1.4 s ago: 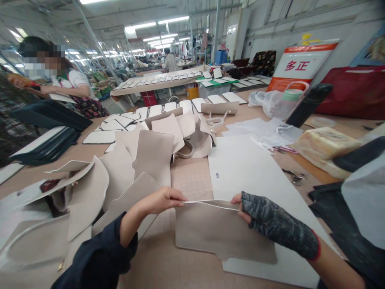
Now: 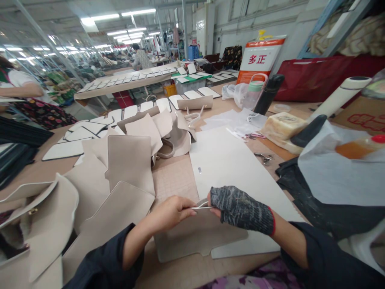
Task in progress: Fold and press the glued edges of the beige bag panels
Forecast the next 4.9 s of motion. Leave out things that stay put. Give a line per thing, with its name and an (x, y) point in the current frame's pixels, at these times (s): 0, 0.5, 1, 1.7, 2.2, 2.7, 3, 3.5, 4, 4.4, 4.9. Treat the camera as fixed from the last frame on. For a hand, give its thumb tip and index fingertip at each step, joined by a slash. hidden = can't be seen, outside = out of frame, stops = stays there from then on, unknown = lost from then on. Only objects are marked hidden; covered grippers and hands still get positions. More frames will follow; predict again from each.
beige bag panel with handle: (199, 233) (199, 232) (201, 237) (214, 241) hidden hidden hidden hidden hidden hidden hidden
beige bag panel with handle: (182, 139) (182, 139) (182, 139) (182, 139) (182, 139) (177, 132) (194, 178) (204, 212) (200, 221) (199, 210) (196, 213)
left hand: (196, 213)/(198, 218) (191, 212)/(190, 219) (211, 207)/(213, 212) (189, 210)/(195, 214) (193, 164)/(192, 159) (183, 147)/(183, 148) (195, 209)/(203, 199) (214, 210)/(211, 218) (210, 202)/(202, 211) (184, 196)/(182, 208) (198, 200)/(197, 213)
right hand: (212, 206)/(212, 205) (227, 206)/(219, 194) (219, 205)/(218, 204) (255, 225)/(249, 216) unknown

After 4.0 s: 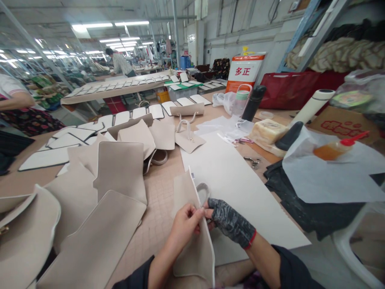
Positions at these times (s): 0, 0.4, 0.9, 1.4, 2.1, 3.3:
beige bag panel with handle: (194, 229) (193, 217) (189, 220) (197, 231) (204, 234) (199, 239)
left hand: (204, 208)/(196, 218) (178, 203)/(175, 216) (191, 207)/(190, 220) (170, 201)/(175, 190) (176, 214)/(184, 213) (195, 218)/(198, 221)
right hand: (200, 211)/(204, 216) (217, 200)/(218, 203) (198, 229)/(199, 210) (222, 214)/(211, 202) (223, 207)/(218, 208) (223, 216)/(211, 216)

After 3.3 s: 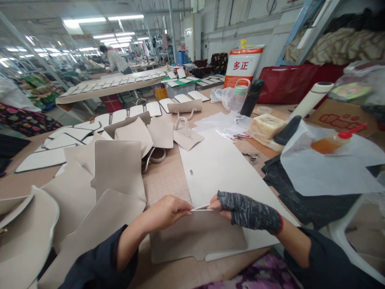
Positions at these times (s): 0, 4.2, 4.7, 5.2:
beige bag panel with handle: (188, 138) (184, 132) (176, 118) (160, 176)
left hand: (193, 214)/(196, 217) (190, 145)/(187, 139) (157, 136)/(162, 137) unknown

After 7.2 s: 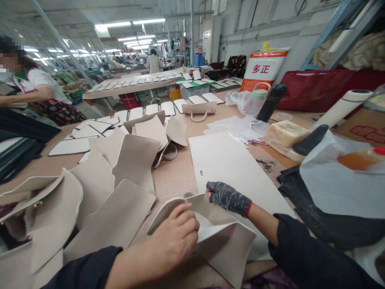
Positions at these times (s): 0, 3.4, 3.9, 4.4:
beige bag panel with handle: (211, 237) (216, 240) (202, 237) (206, 238)
left hand: (196, 233)/(194, 242) (200, 205)/(191, 213) (185, 221)/(195, 207) (182, 211)/(185, 214)

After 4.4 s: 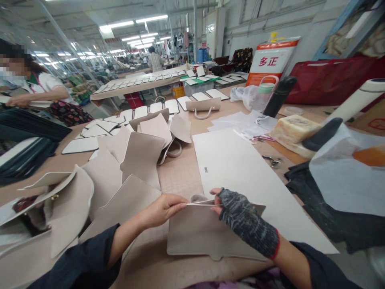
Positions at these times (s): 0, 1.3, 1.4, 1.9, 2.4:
left hand: (187, 206)/(190, 209) (202, 204)/(203, 210) (201, 204)/(201, 210) (207, 205)/(209, 207) (220, 211)/(216, 213)
right hand: (216, 203)/(213, 197) (233, 196)/(228, 186) (236, 196)/(231, 186) (236, 205)/(232, 204) (227, 211)/(229, 208)

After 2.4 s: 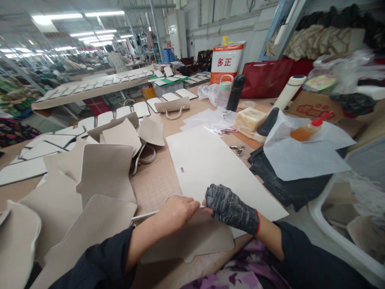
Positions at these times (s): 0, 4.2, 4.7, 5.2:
beige bag panel with handle: (173, 105) (206, 188) (183, 226) (183, 218)
left hand: (197, 210)/(195, 213) (174, 212)/(181, 205) (123, 243)/(151, 214) (151, 234)/(156, 216)
right hand: (203, 208)/(206, 205) (223, 179)/(208, 182) (198, 211)/(199, 197) (205, 221)/(204, 212)

